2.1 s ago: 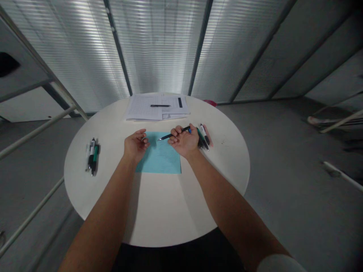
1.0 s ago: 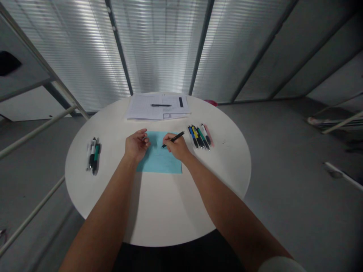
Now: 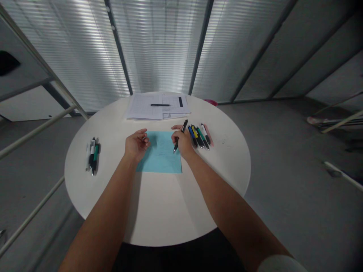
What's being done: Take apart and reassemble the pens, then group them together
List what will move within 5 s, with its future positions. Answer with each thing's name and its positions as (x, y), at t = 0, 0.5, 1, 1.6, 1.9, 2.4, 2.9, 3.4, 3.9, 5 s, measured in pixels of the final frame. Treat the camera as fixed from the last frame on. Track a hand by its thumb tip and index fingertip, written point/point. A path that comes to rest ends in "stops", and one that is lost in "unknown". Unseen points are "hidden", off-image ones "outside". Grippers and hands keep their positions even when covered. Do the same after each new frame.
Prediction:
black pen: (181, 135) (176, 139) (177, 133) (188, 125) (188, 128) (190, 133) (191, 138) stops
left hand: (144, 136)/(145, 130) (145, 136)/(145, 130) (144, 136)/(145, 130) (146, 136)/(146, 130) (145, 136)/(146, 130) (145, 136)/(146, 130) (144, 135)/(146, 131) (131, 141)/(123, 136) (126, 142)/(117, 140) (120, 141)/(115, 140)
right hand: (175, 133)/(173, 129) (173, 127)/(175, 123) (174, 132)/(176, 120) (186, 133)/(184, 121) (187, 134)/(186, 124) (187, 134)/(183, 131) (171, 141)/(165, 141) stops

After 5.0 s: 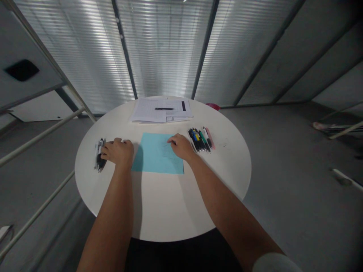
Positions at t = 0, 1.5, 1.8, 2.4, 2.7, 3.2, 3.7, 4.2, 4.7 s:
green pen with black grip: (104, 155) (142, 142) (163, 141) (167, 133) stops
left hand: (126, 142)/(121, 141) (149, 138)/(153, 132) (164, 143)/(169, 139) (153, 134)/(153, 137) (152, 134)/(151, 136) stops
right hand: (173, 143)/(168, 143) (171, 140)/(167, 136) (168, 138)/(167, 141) (181, 128)/(179, 130) (180, 128)/(178, 130) (180, 129)/(178, 131) stops

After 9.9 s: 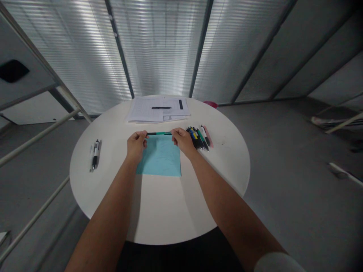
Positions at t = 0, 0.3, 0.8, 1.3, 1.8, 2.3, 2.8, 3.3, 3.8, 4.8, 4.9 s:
green pen with black grip: (160, 134) (160, 134) (160, 134) (160, 134) (159, 134) (159, 134) (166, 131) (167, 130) (173, 128) (171, 134) (172, 134)
left hand: (147, 132)/(146, 135) (147, 132)/(146, 136) (147, 132)/(146, 135) (147, 131)/(146, 135) (147, 132)/(146, 135) (146, 131)/(145, 135) (148, 134)/(148, 134) (153, 136)/(153, 137) (147, 134)/(146, 134) stops
right hand: (172, 131)/(171, 134) (172, 130)/(171, 133) (172, 130)/(171, 136) (172, 131)/(172, 136) (171, 132)/(171, 134) (171, 131)/(171, 134) (178, 126)/(179, 127) (179, 125)/(180, 126) (186, 124)/(187, 125) (179, 125)/(179, 125) (180, 125)/(180, 124)

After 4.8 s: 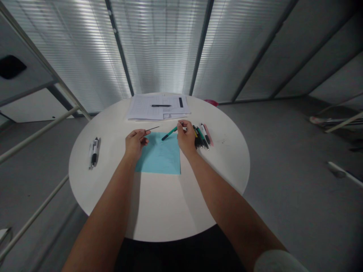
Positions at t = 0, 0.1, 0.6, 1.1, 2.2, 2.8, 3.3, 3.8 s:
thin pen ink refill: (151, 128) (152, 128) (152, 129) (152, 128) (156, 132) (158, 132) (162, 136) (162, 136)
left hand: (146, 132)/(144, 132) (146, 132)/(144, 132) (146, 132)/(144, 132) (146, 132)/(144, 132) (150, 133)/(150, 133) (148, 132)/(147, 132) (152, 135)/(153, 133) (153, 133)/(152, 133)
right hand: (179, 123)/(179, 122) (180, 123)/(180, 122) (184, 122)/(183, 120) (188, 122)/(186, 117) (174, 135)/(171, 128) (172, 130)/(171, 131) (173, 135)/(170, 133) (174, 135)/(169, 134)

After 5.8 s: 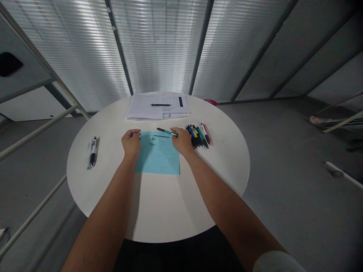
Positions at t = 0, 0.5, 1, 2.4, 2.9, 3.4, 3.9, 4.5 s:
green pen with black grip: (168, 131) (169, 132) (177, 121) (166, 138) stops
left hand: (138, 135)/(140, 131) (138, 136)/(141, 132) (138, 136)/(141, 132) (158, 141)/(159, 138) (154, 134)/(153, 135) stops
right hand: (175, 137)/(170, 130) (175, 135)/(172, 131) (180, 125)/(178, 118) (166, 139)/(161, 138) (161, 137)/(162, 133) stops

